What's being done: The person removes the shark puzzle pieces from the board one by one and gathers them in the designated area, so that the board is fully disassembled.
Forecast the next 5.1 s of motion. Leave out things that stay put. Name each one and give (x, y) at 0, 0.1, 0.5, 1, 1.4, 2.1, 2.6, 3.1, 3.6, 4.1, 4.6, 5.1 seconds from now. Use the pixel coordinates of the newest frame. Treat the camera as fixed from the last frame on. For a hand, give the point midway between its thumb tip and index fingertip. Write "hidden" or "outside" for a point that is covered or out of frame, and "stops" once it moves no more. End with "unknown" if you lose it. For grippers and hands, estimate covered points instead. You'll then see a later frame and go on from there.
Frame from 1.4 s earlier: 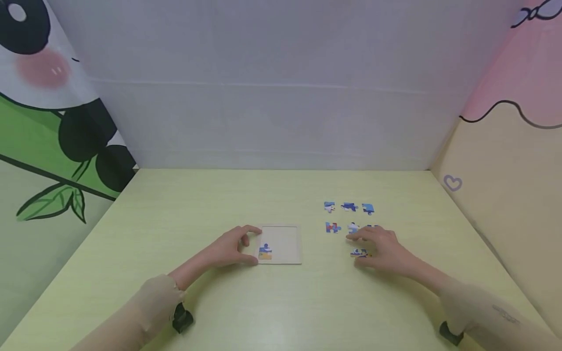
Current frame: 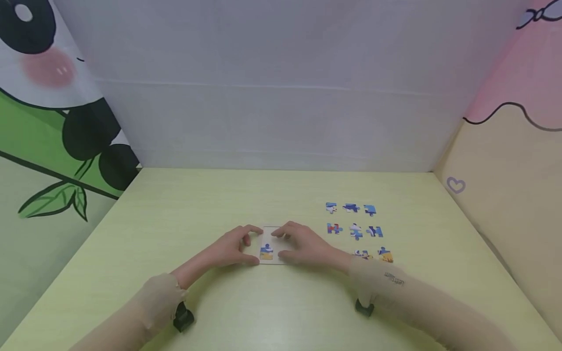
blue and sandy yellow puzzle corner piece: (267, 253) (267, 253) (266, 253) (266, 251) (266, 252) (267, 251) (272, 253) (290, 251) (314, 247) (329, 244) (336, 251) (338, 254)
right hand: (268, 244) (266, 245) (261, 250) (260, 251) (259, 251) (260, 250) (265, 250) (282, 248) (306, 244) (321, 242) (329, 250) (330, 252)

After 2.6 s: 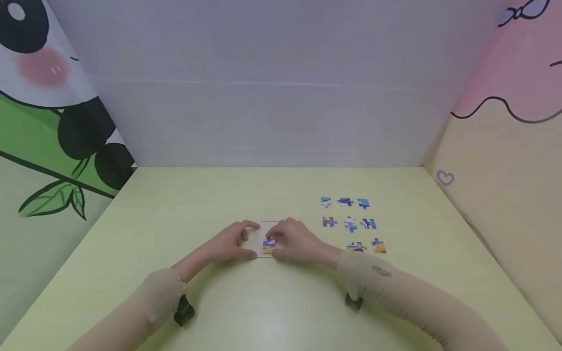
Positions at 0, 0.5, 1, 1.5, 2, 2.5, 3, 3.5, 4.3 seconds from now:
blue and sandy yellow puzzle corner piece: (270, 247) (286, 245) (310, 239) (325, 236) (332, 243) stops
left hand: (251, 240) (250, 239) (251, 240) (250, 240) (250, 239) (250, 240) (250, 240) (250, 239) (230, 207)
right hand: (263, 244) (279, 242) (303, 238) (317, 235) (324, 243) (326, 245) (326, 246) (326, 246) (350, 205)

